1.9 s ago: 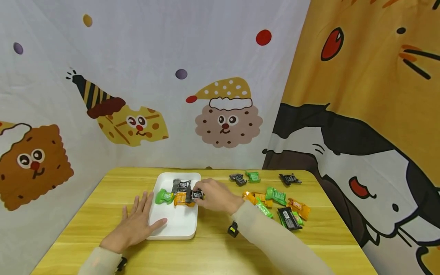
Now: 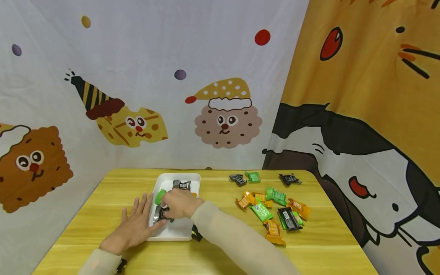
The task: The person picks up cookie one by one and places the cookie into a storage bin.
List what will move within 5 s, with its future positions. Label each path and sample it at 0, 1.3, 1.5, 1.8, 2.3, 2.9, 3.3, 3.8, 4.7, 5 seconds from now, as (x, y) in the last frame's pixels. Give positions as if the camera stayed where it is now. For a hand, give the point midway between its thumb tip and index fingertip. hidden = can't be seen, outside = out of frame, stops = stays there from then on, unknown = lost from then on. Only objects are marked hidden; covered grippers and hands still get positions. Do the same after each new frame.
right hand: (164, 213) (180, 206) (186, 205) (194, 202) (214, 192) (242, 186) (255, 183) (271, 180) (283, 178) (284, 179)

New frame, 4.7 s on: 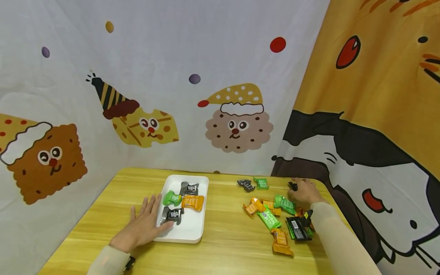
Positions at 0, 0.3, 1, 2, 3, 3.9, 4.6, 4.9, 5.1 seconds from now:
black wrapped cookie: (294, 186) (294, 186) (295, 189) (290, 191) (279, 187) (265, 188) (251, 190) (242, 191) (238, 192)
right hand: (292, 186) (293, 186) (294, 190) (290, 192) (277, 188) (263, 190) (249, 192) (240, 193) (236, 193)

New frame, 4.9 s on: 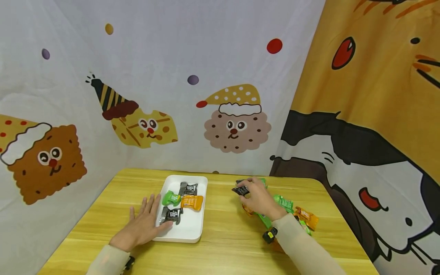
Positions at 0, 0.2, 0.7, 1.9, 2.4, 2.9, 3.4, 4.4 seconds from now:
black wrapped cookie: (241, 190) (236, 191) (224, 193) (195, 202) (185, 206) (181, 209) (181, 211) (185, 217)
right hand: (239, 193) (234, 193) (223, 196) (193, 204) (183, 208) (181, 210) stops

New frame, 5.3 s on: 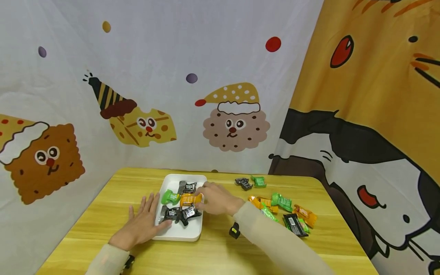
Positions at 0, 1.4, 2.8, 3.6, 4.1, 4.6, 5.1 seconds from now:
black wrapped cookie: (243, 183) (242, 182) (241, 184) (240, 186) (238, 187) (233, 188) (222, 189)
right hand: (196, 202) (239, 183) (241, 185) (241, 189) (239, 191) (234, 191) (223, 192)

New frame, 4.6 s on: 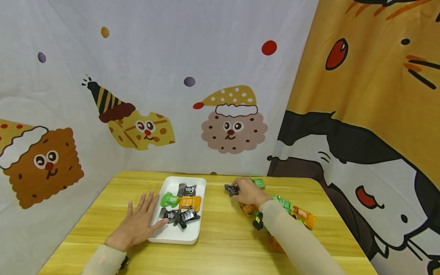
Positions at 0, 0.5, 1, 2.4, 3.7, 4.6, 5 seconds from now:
black wrapped cookie: (232, 189) (221, 191) (206, 198) (184, 228) stops
right hand: (232, 192) (222, 194) (206, 200) (184, 230) (229, 194) (254, 184) (254, 186)

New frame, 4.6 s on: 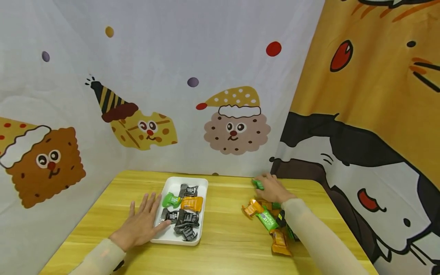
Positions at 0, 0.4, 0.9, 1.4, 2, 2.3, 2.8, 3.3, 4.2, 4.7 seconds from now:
green wrapped cookie: (258, 183) (258, 185) (258, 187) (258, 188) (257, 189) (256, 189) (253, 188) (246, 187) (219, 188) (204, 189)
right hand: (256, 185) (256, 187) (256, 190) (257, 192) (257, 193) (256, 192) (253, 191) (245, 190) (218, 190) (203, 191)

